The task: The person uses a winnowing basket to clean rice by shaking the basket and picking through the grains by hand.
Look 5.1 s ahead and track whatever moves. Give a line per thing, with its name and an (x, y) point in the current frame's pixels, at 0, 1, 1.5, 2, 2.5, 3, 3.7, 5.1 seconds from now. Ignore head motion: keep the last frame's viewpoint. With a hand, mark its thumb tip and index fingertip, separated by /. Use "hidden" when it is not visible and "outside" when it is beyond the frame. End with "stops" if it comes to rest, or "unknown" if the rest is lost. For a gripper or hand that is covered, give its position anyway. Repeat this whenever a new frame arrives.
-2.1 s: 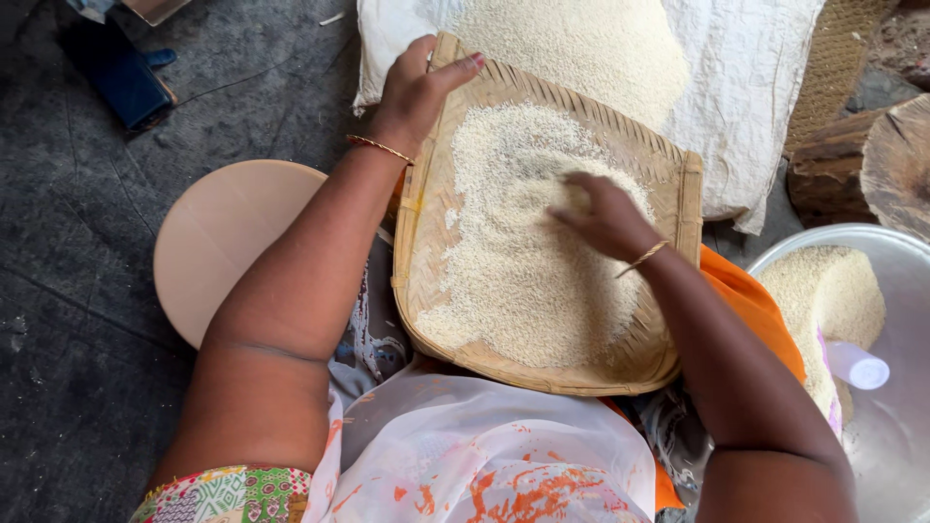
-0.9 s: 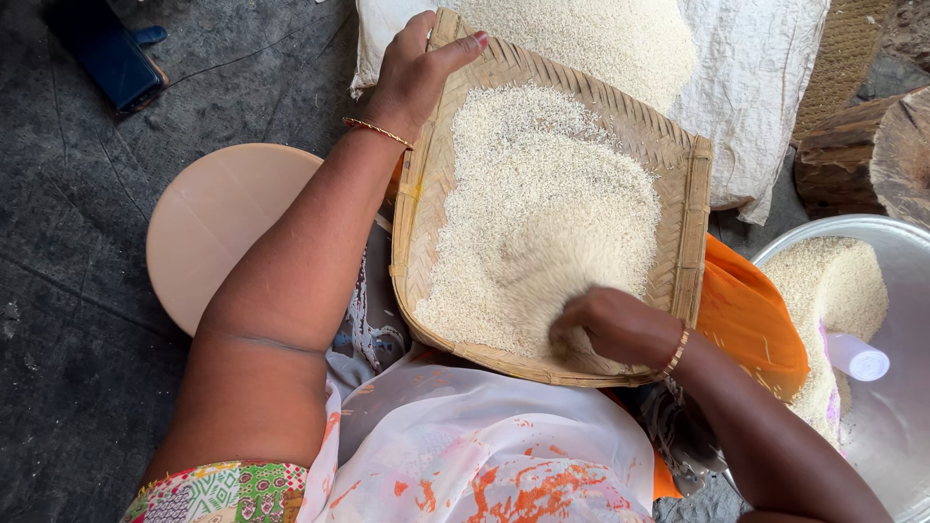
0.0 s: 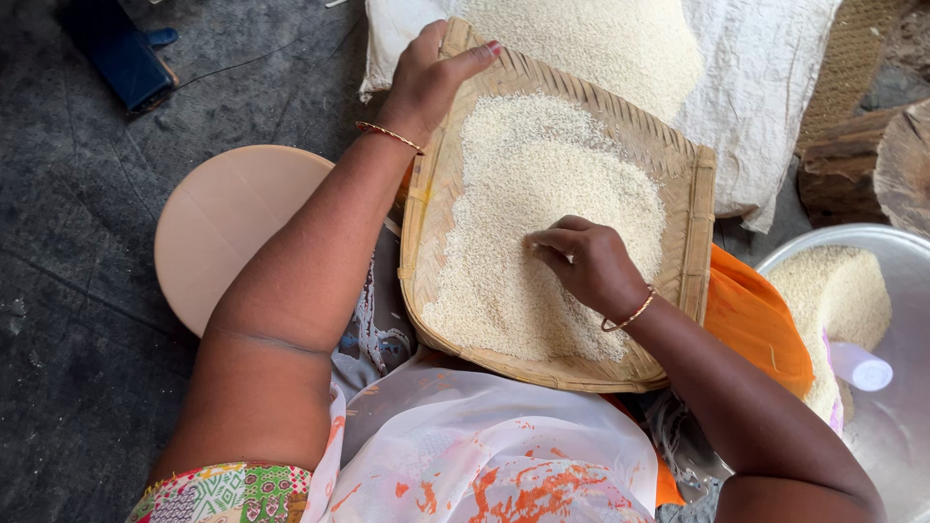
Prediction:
left hand: (491, 55)/(477, 37) (491, 52)/(466, 26) (489, 55)/(476, 36) (491, 56)/(471, 30) (486, 58)/(473, 35) (493, 51)/(459, 19) (490, 54)/(481, 32) (492, 52)/(480, 34)
right hand: (536, 253)/(530, 240) (590, 233)/(558, 237) (582, 247)/(568, 234) (704, 205)/(710, 191) (574, 181)/(574, 171) (629, 173)/(604, 176) (640, 193)/(640, 186) (553, 272)/(558, 232)

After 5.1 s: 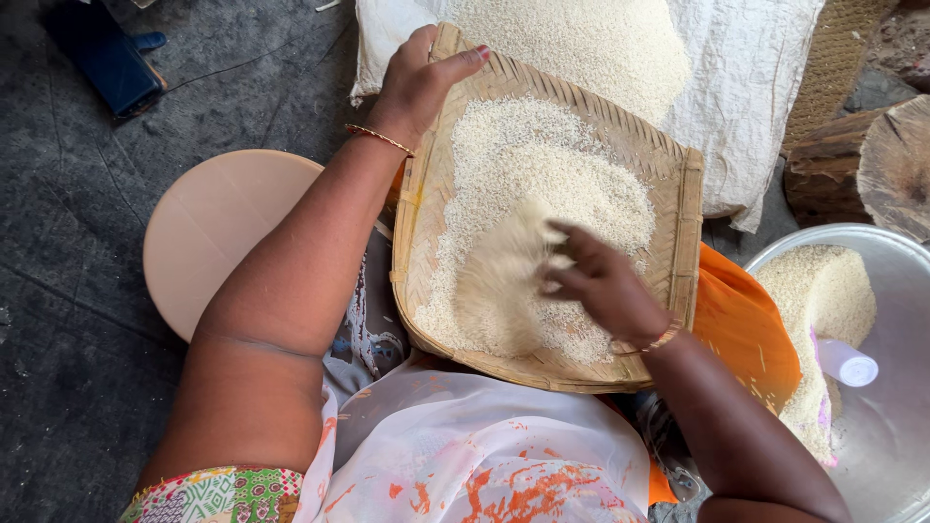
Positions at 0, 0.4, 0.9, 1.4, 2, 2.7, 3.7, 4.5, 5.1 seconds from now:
right hand: (545, 272)/(549, 233) (545, 374)/(514, 355) (489, 353)/(459, 321) (588, 256)/(569, 254) (602, 212)/(577, 200) (516, 279)/(509, 261) (592, 223)/(564, 223) (704, 219)/(685, 197) (668, 235)/(658, 213)

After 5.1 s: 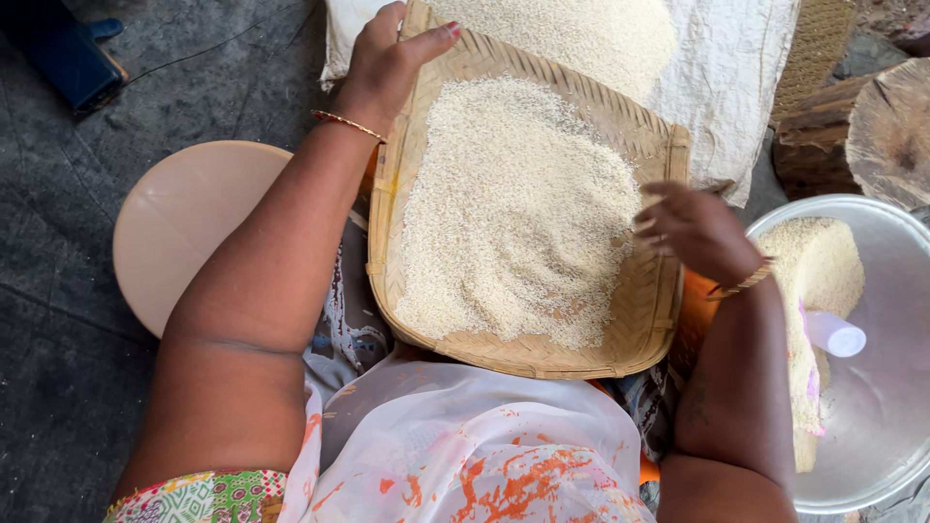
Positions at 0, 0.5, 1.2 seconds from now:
right hand: (652, 213)/(642, 191) (543, 216)/(537, 167) (499, 335)/(500, 336)

